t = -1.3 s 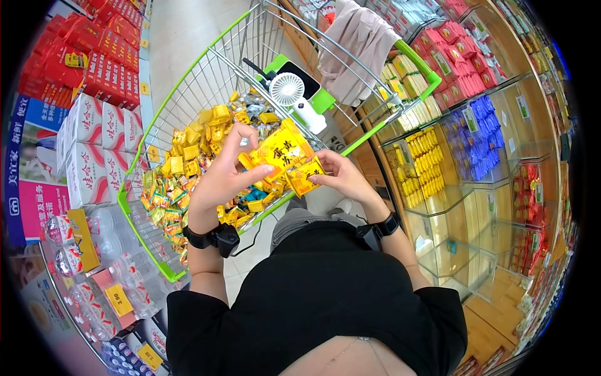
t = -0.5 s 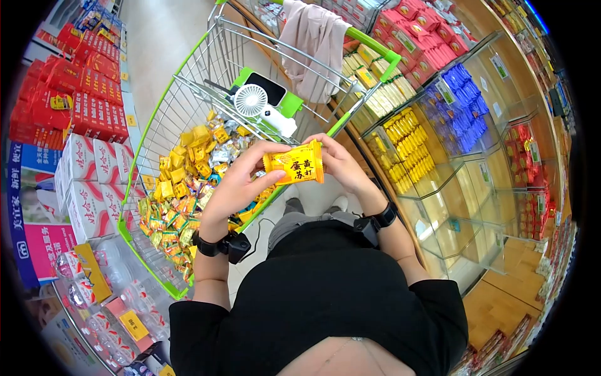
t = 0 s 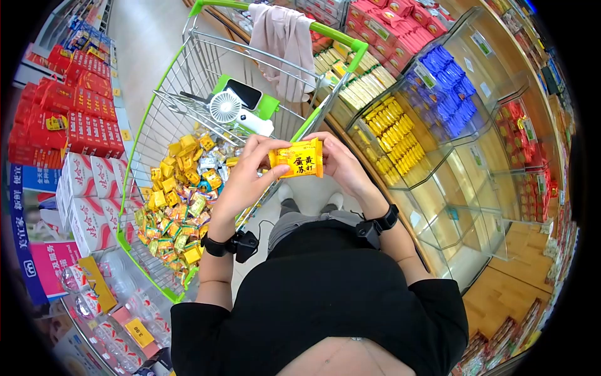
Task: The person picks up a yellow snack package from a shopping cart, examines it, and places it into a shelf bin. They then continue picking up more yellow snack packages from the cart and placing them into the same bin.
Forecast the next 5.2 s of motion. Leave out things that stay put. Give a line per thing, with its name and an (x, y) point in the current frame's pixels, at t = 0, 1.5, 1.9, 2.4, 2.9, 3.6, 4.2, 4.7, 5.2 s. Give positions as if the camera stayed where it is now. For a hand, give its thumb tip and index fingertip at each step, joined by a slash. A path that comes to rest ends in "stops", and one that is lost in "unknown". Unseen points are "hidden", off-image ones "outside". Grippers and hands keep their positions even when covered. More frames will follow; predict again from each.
yellow snack packages: (298, 159) (456, 175) (450, 149) (416, 138) (396, 149) (393, 151) (392, 152) (390, 152) (390, 147)
left hand: (287, 166)/(287, 145) (425, 172)/(430, 155) (422, 148)/(427, 135) (397, 145)/(399, 134) (376, 150)/(372, 152) (377, 150)/(376, 151) (380, 148)/(377, 151) (379, 147)/(377, 149) (383, 140)/(385, 141)
right hand: (324, 140)/(308, 137) (436, 184)/(445, 169) (433, 158)/(443, 148) (405, 152)/(410, 143) (398, 162)/(401, 152) (389, 162)/(392, 152) (392, 159)/(391, 163) (387, 157)/(385, 159) (378, 157)/(382, 163)

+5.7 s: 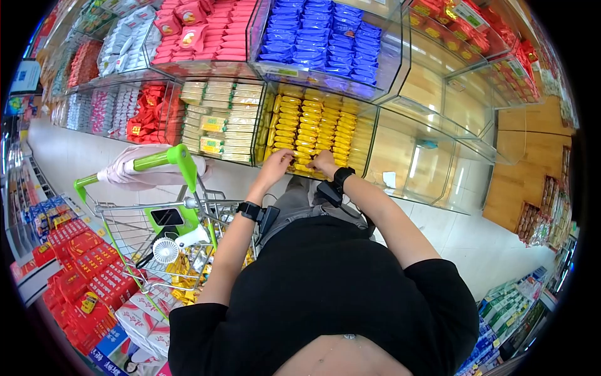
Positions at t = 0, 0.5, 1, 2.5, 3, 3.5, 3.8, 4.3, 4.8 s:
left hand: (289, 155)/(291, 151) (283, 159)/(288, 153) (282, 162)/(286, 156) (279, 164)/(286, 158) (277, 162)/(283, 156) (277, 156)/(282, 150) (275, 150)/(280, 145) (280, 149)/(286, 143) (276, 153)/(282, 148)
right hand: (306, 165)/(316, 165) (302, 160)/(311, 160) (303, 160)/(315, 148) (322, 135)/(320, 138) (319, 125)/(314, 134) (325, 107)/(319, 116) (325, 98)/(322, 107) (324, 112)/(321, 115) (323, 122)/(318, 134)

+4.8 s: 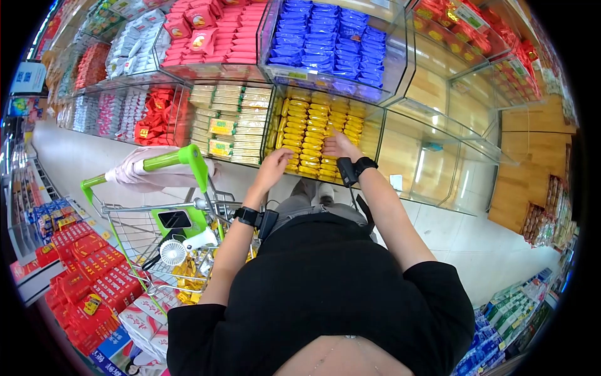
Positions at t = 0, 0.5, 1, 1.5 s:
left hand: (285, 156)/(291, 150) (287, 160)/(292, 155) (284, 165)/(287, 160) (278, 167)/(282, 162)
right hand: (331, 125)/(325, 137) (319, 141)/(319, 157) (321, 144)/(322, 154) (311, 168)/(319, 167)

